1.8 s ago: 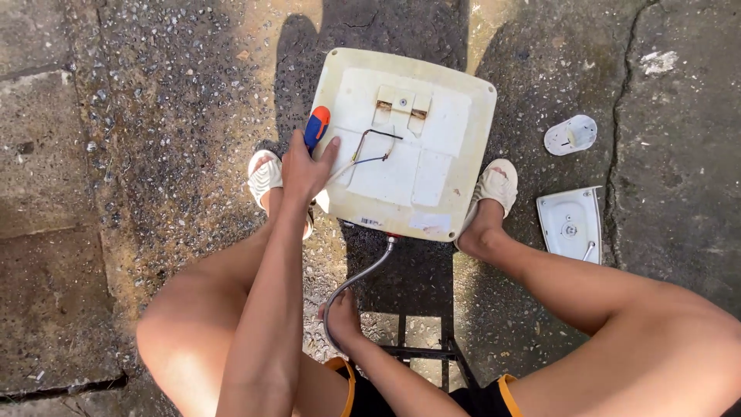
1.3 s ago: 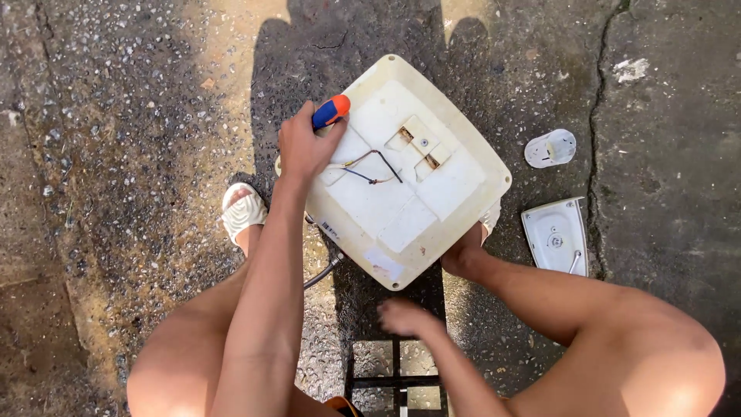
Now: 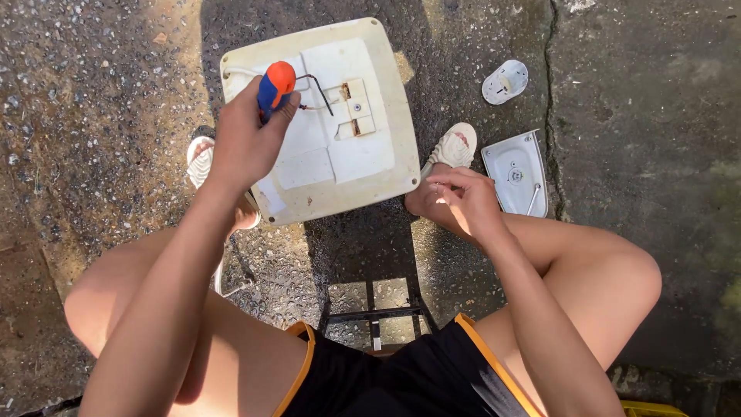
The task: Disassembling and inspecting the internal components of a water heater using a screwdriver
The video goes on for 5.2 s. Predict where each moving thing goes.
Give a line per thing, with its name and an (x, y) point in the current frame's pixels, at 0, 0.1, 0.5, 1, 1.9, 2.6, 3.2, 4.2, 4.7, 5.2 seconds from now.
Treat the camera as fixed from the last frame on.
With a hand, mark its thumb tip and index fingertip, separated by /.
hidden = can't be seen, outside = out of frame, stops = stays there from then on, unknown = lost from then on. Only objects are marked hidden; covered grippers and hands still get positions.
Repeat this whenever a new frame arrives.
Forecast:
orange and blue screwdriver: (273, 93) (290, 110) (310, 66) (305, 70) (306, 76) (405, 136) (433, 146) (430, 165) (433, 187) (435, 183)
left hand: (295, 101)/(283, 111) (315, 110)/(308, 119) (342, 67)/(340, 78) (340, 68)/(345, 78) (342, 76)/(348, 89) (429, 152)/(416, 144) (439, 166)/(441, 144) (426, 184)/(431, 161) (439, 197)/(441, 165) (438, 193)/(441, 162)
right hand: (435, 185)/(429, 181) (431, 188)/(428, 175) (416, 188)/(416, 183) (414, 190)/(417, 178) (414, 190)/(415, 183) (460, 147)/(461, 117) (442, 149)/(432, 124) (431, 187)/(436, 162) (442, 202)/(440, 174) (430, 195)/(453, 175)

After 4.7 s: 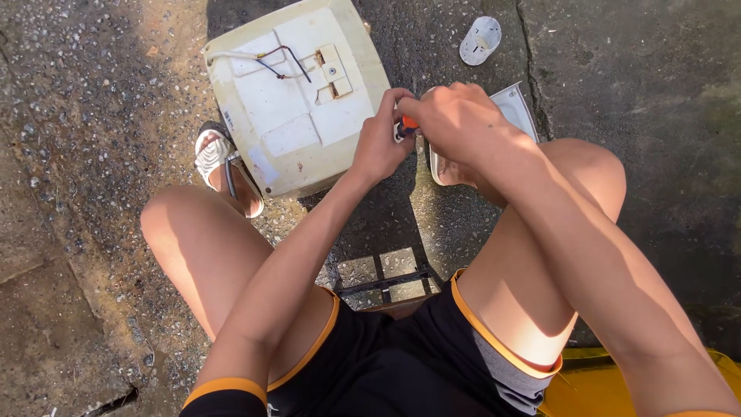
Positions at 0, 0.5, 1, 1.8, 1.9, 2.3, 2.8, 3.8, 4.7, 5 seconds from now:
left hand: (415, 136)/(411, 102) (415, 134)/(411, 101) (408, 133)/(411, 90) (405, 134)/(406, 98) (405, 134)/(411, 96) (408, 133)/(411, 96) (407, 132)/(403, 97) (407, 143)/(400, 107) (384, 133)/(372, 97) (350, 138)/(344, 94)
right hand: (416, 138)/(411, 110) (405, 133)/(424, 111) (412, 127)/(417, 104) (399, 123)/(412, 96) (404, 128)/(409, 105) (409, 122)/(419, 107) (404, 122)/(414, 95) (411, 122)/(424, 113) (403, 121)/(426, 112) (403, 119)/(418, 103)

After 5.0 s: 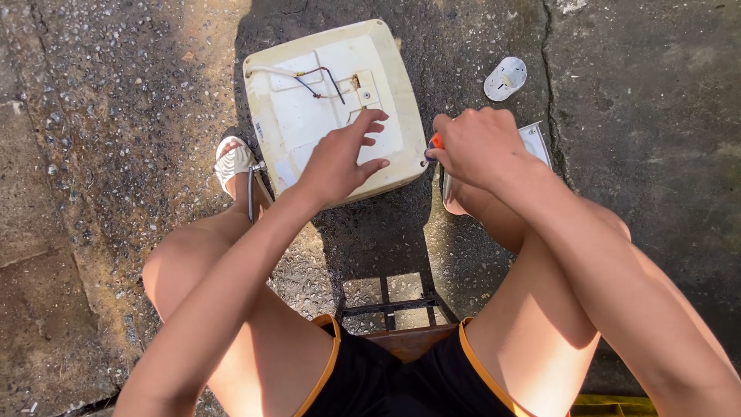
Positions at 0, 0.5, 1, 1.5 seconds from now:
orange and blue screwdriver: (435, 145) (468, 38) (424, 13) (350, 11)
left hand: (382, 165)/(381, 122) (340, 108)/(332, 86) (310, 65)/(298, 43) (315, 48)/(317, 13)
right hand: (436, 152)/(452, 139) (465, 39)/(479, 41) (420, 16)/(430, 11) (344, 9)/outside

